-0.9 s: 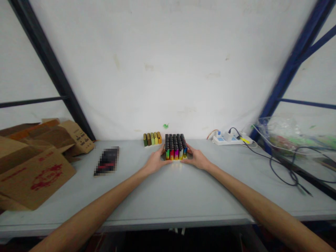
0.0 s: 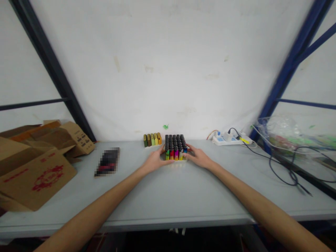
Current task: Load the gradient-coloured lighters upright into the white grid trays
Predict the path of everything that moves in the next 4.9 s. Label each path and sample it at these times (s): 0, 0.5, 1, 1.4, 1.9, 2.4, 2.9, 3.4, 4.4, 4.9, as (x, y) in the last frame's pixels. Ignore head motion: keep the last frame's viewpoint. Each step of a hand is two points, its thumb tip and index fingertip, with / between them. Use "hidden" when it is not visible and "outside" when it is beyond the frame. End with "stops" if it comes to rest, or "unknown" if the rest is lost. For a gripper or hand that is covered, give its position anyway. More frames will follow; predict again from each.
left hand: (174, 161)/(170, 145) (156, 146)/(154, 153) (156, 151)/(152, 157) (156, 151)/(152, 157) (156, 150)/(153, 155) (155, 151)/(152, 156) (152, 150)/(152, 154) (150, 150)/(151, 153) (151, 149)/(152, 154) (158, 151)/(156, 155)
right hand: (184, 154)/(182, 143) (195, 146)/(199, 154) (195, 150)/(199, 156) (195, 150)/(199, 155) (196, 150)/(199, 155) (198, 149)/(201, 154) (198, 149)/(201, 152) (197, 147)/(199, 152) (197, 147)/(199, 152) (195, 149)/(199, 155)

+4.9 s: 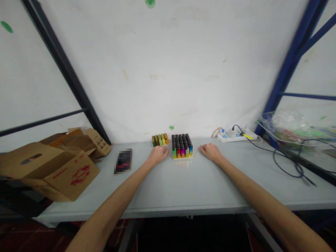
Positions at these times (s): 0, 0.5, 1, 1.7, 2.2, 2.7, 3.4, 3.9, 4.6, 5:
white grid tray filled with gradient lighters: (183, 150) (183, 150) (183, 150) (183, 150) (183, 150) (185, 156) (188, 157) (204, 147) (188, 140) (180, 140)
white grid tray: (181, 140) (181, 140) (181, 140) (181, 140) (181, 140) (181, 140) (181, 140) (180, 143) (178, 158) (188, 160)
bunch of gradient-coloured lighters: (181, 138) (181, 138) (181, 138) (181, 138) (181, 138) (181, 138) (181, 138) (180, 141) (178, 156) (188, 158)
left hand: (166, 150)/(164, 154) (165, 150)/(163, 154) (164, 148)/(163, 153) (179, 152)/(172, 139) (180, 159)/(173, 139) (182, 166)/(176, 140) (181, 159)/(179, 143) (180, 151)/(173, 137) (177, 167)/(173, 151) (186, 169)/(183, 151)
right hand: (200, 147)/(204, 152) (201, 147)/(204, 151) (200, 147)/(203, 152) (187, 144)/(187, 134) (181, 151)/(185, 135) (183, 159)/(184, 141) (182, 160)/(183, 147) (198, 147)/(199, 138) (181, 141)/(184, 133) (179, 135)/(180, 129)

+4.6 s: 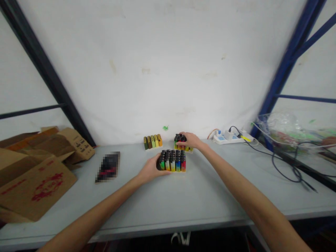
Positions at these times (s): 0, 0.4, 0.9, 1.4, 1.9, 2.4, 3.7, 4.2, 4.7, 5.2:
white grid tray filled with gradient lighters: (183, 143) (175, 143) stops
white grid tray: (172, 163) (183, 166) (193, 164) (195, 164) (199, 163) (207, 161) (204, 165) (203, 163) stops
bunch of gradient-coloured lighters: (172, 160) (183, 163) (192, 160) (194, 161) (200, 158) (209, 154) (211, 161) (212, 163) (211, 162) (210, 160)
left hand: (171, 173)/(167, 155) (182, 176)/(179, 155) (193, 171)/(191, 158) (194, 176)/(191, 157) (197, 167)/(191, 146) (202, 156)/(199, 150) (197, 149)/(199, 149) (214, 168)/(200, 145) (210, 175)/(200, 146) (210, 175)/(200, 148)
right hand: (176, 144)/(179, 135) (174, 137)/(176, 131) (181, 162)/(181, 151) (184, 163)/(181, 153) (189, 154)/(187, 149) (198, 147)/(200, 149) (201, 145)/(201, 147) (198, 152)/(196, 152) (200, 153)/(196, 151) (206, 148)/(199, 149)

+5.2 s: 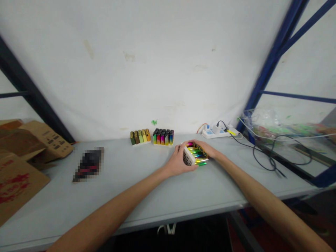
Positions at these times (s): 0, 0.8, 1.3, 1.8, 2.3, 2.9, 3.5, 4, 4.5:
left hand: (197, 168)/(189, 142) (195, 169)/(189, 146) (195, 169)/(189, 145) (195, 169)/(188, 146) (195, 169)/(188, 145) (195, 169)/(188, 145) (196, 169)/(183, 138) stops
right hand: (194, 143)/(188, 143) (194, 141)/(195, 147) (198, 143)/(199, 148) (197, 139)/(196, 142) (193, 139)/(188, 143) (185, 144)/(184, 149) (185, 148)/(180, 142) (190, 150)/(185, 148) (195, 144)/(189, 146)

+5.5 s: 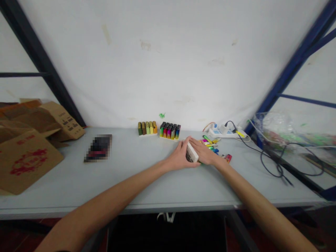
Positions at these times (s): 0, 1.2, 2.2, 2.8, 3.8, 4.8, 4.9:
white grid tray: (192, 153) (192, 153) (189, 150) (183, 149) (184, 149) (145, 144) (146, 141)
left hand: (199, 166)/(191, 136) (199, 166)/(191, 137) (196, 164)/(188, 137) (189, 163)/(185, 136) (190, 162)/(188, 138) (150, 152)/(144, 147) (152, 149)/(144, 145)
right hand: (191, 152)/(185, 143) (202, 142)/(197, 139) (196, 148)/(190, 143) (200, 146)/(193, 142) (187, 154)/(181, 147) (186, 142)/(183, 136) (179, 134)/(177, 129)

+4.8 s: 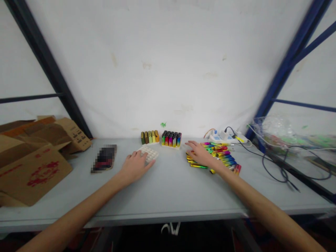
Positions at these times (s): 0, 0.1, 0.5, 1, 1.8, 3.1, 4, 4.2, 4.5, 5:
white grid tray filled with gradient lighters: (171, 139) (171, 139) (171, 140) (171, 149) (173, 151) (177, 155) (180, 152) (181, 152) (182, 154) (182, 156)
left hand: (153, 160)/(148, 156) (155, 157)/(147, 153) (158, 150)/(149, 146) (158, 149)/(149, 146) (172, 162)/(168, 138) (174, 164)/(171, 138) (176, 154)/(173, 144) (180, 162)/(175, 142) (185, 169)/(175, 141) (185, 169)/(178, 143)
right hand: (187, 149)/(185, 143) (180, 141)/(178, 136) (161, 137)/(165, 130) (162, 150)/(164, 139) (200, 140)/(194, 135) (177, 152)/(175, 143) (181, 144)/(182, 145) (184, 143)/(185, 147) (184, 143)/(185, 147) (185, 146)/(180, 139)

